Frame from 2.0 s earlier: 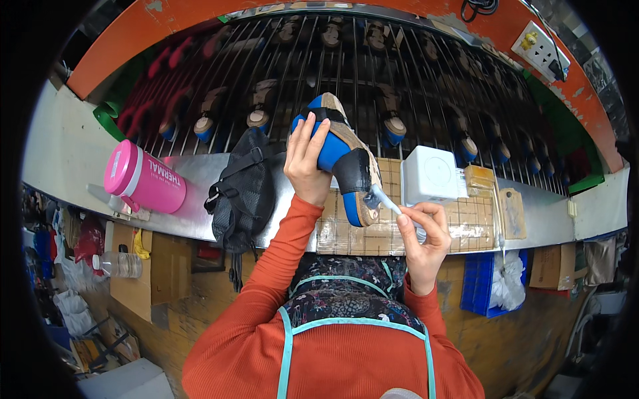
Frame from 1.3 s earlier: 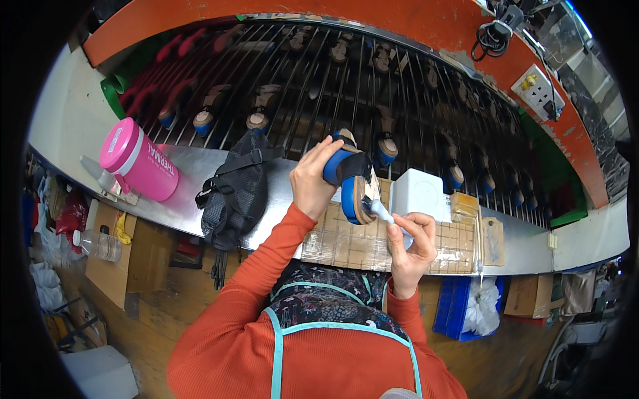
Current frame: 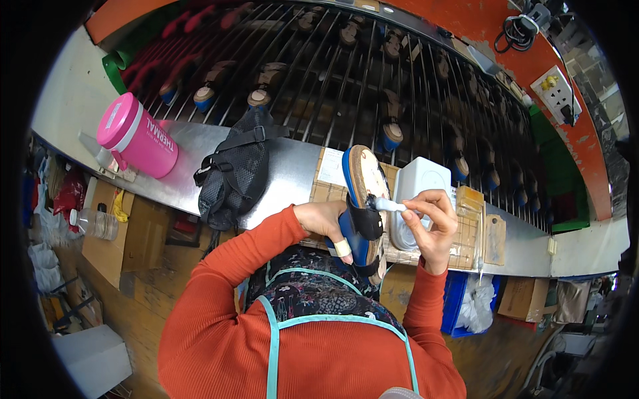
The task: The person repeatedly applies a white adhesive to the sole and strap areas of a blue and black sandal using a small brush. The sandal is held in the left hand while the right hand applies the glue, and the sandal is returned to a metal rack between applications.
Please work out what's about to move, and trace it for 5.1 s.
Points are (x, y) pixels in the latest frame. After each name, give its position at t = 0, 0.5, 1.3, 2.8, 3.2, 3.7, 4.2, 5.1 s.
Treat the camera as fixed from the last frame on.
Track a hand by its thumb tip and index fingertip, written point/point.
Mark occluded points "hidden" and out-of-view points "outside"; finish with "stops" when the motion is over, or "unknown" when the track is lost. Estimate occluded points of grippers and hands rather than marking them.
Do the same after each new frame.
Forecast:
small white glue brush: (390, 205) (398, 230) (417, 246) (388, 195) (391, 207) (380, 198) (371, 200) (371, 228)
blue and black sandal: (364, 211) (357, 220) (310, 184) (359, 209) (362, 207) (356, 202) (348, 195) (351, 180)
left hand: (344, 264)/(368, 239) (339, 269)/(372, 236) (307, 167)/(349, 164) (353, 190)/(361, 198) (355, 170)/(375, 184) (343, 163)/(363, 178) (336, 161)/(353, 181) (345, 140)/(357, 154)
right hand: (401, 213)/(405, 202) (410, 237)/(416, 229) (424, 252)/(425, 254) (402, 210)/(407, 201) (405, 217)/(412, 207) (390, 217)/(397, 208) (381, 215)/(387, 206) (386, 235)/(392, 225)

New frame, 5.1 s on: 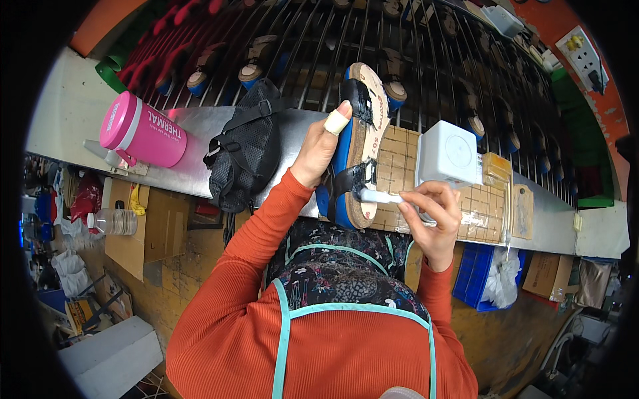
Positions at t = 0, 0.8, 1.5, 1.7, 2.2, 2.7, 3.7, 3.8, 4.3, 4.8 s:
small white glue brush: (382, 198) (376, 184) (372, 200) (364, 203) (358, 211) (348, 219) (368, 219) (363, 221) (414, 147) (403, 130)
blue and black sandal: (357, 147) (343, 145) (348, 168) (349, 178) (343, 208) (340, 146) (342, 229) (340, 229) (341, 207) (317, 78)
left hand: (343, 103)/(363, 118) (331, 102)/(349, 120) (343, 108)/(374, 128) (346, 133)/(376, 143) (353, 174)/(381, 194) (311, 102)/(361, 108) (363, 196)/(398, 221) (363, 201)/(398, 225) (347, 179)/(386, 203) (294, 79)/(325, 79)
right hand: (400, 205)/(405, 194) (393, 200)/(397, 191) (391, 202)/(393, 190) (385, 201)/(385, 187) (381, 204)/(378, 188) (370, 219)/(375, 206) (395, 213)/(395, 201) (389, 216)/(387, 205) (433, 160)/(435, 150) (407, 144)/(405, 138)

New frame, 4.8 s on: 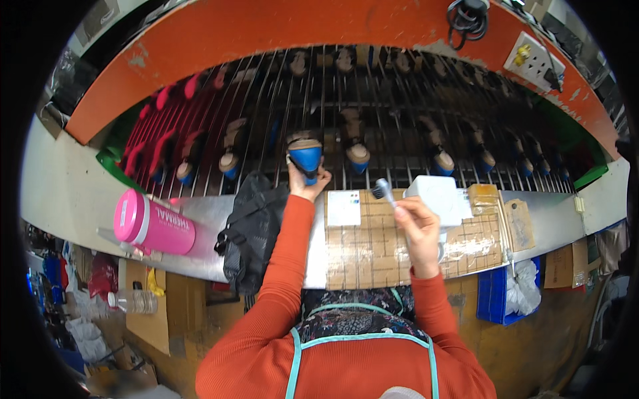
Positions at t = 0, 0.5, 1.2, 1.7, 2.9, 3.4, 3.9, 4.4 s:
small white glue brush: (389, 198) (353, 147) (414, 156) (444, 257) (420, 242) (413, 205) (406, 220) (403, 233)
blue and black sandal: (305, 156) (278, 152) (279, 143) stops
blue and black sandal: (355, 143) (353, 132) (355, 181) (318, 230) (380, 251) (372, 252) stops
left hand: (284, 158)/(312, 153) (254, 172)/(270, 168) (339, 186)/(356, 172) (341, 262)/(291, 184) (375, 236)/(377, 226) (368, 240)/(371, 231) (366, 235)/(372, 227) (366, 233)/(371, 222)
right hand: (395, 210)/(392, 205) (343, 158)/(361, 156) (377, 187)/(404, 182) (453, 268)/(455, 267) (427, 257)/(434, 247) (426, 226)/(431, 216) (421, 234)/(424, 223) (424, 239)/(426, 228)

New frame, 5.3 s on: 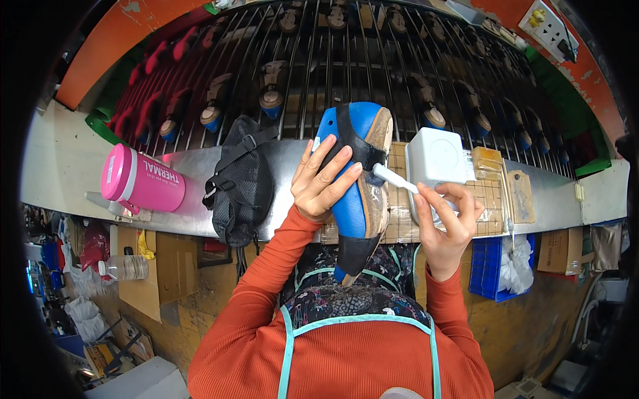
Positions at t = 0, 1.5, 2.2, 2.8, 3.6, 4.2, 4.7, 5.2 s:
small white glue brush: (397, 180) (400, 201) (389, 187) (391, 205) (396, 201) (405, 173) (402, 177) (430, 198)
blue and black sandal: (357, 190) (353, 168) (346, 163) (347, 151) (358, 154) (376, 170) (378, 188) (384, 208)
left hand: (354, 177)/(361, 166) (345, 148)/(343, 132) (335, 145)/(336, 127) (335, 135)/(334, 110) (344, 144)/(339, 109) (366, 195)/(364, 160) (373, 245)/(390, 206) (373, 261)/(396, 229)
right hand: (417, 198)/(421, 184) (411, 211)/(417, 201) (403, 206)/(407, 195) (400, 217)/(406, 205) (407, 212)/(412, 202) (413, 184)/(416, 169) (409, 189)/(411, 177) (435, 201)/(436, 193)

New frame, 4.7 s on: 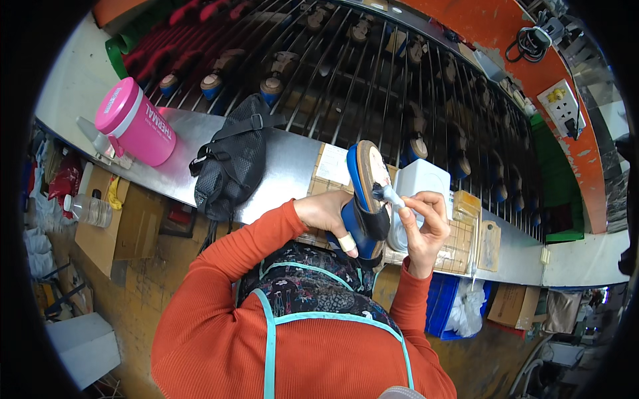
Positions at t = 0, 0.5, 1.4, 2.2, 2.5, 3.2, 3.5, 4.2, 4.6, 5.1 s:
small white glue brush: (394, 198) (413, 224) (412, 245) (393, 194) (390, 193) (412, 188) (392, 198) (380, 209) (379, 216) (386, 218)
blue and black sandal: (366, 202) (367, 222) (334, 199) (358, 210) (357, 206) (368, 205) (364, 199) (361, 187) (362, 180) (362, 175)
left hand: (348, 255)/(372, 222) (346, 269)/(372, 245) (308, 154)/(346, 165) (359, 205)/(356, 188) (356, 200)/(358, 184) (365, 160)/(384, 175) (357, 156)/(375, 167) (355, 151)/(367, 163) (357, 141)/(367, 154) (360, 133)/(370, 150)
right hand: (398, 210)/(403, 199) (417, 228)/(419, 220) (420, 250)/(419, 253) (400, 211)/(408, 202) (399, 209)/(408, 198) (418, 208)/(426, 200) (401, 216)/(408, 208) (389, 224)/(399, 215) (390, 229)/(398, 219) (399, 223)/(406, 214)

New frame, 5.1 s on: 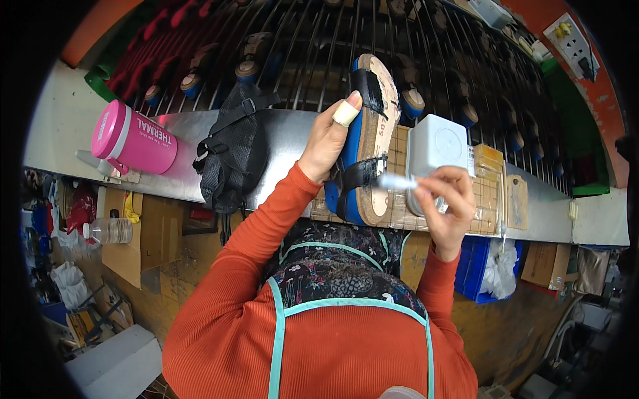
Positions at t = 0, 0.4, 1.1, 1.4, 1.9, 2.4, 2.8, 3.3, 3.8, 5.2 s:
small white glue brush: (398, 183) (389, 195) (379, 187) (376, 193) (355, 206) (352, 216) (351, 196) (410, 87) (434, 115) (449, 74)
blue and black sandal: (365, 140) (346, 140) (345, 141) (353, 161) (342, 199) (358, 233) (341, 149) (348, 140) (316, 87) (299, 69)
left hand: (353, 95)/(370, 112) (331, 93)/(350, 105) (330, 91)/(352, 103) (343, 100)/(374, 120) (355, 183)/(379, 194) (358, 205)/(385, 240) (306, 105)/(366, 110) (312, 113)/(359, 112) (292, 83)/(331, 89) (279, 79)/(296, 82)
right hand: (414, 187)/(420, 176) (402, 206)/(405, 196) (394, 200)/(401, 188) (395, 197)/(398, 184) (373, 198)/(369, 182) (369, 208)/(361, 195) (375, 202)/(374, 191) (419, 113)/(425, 107) (436, 130)/(431, 128) (426, 85)/(431, 84)

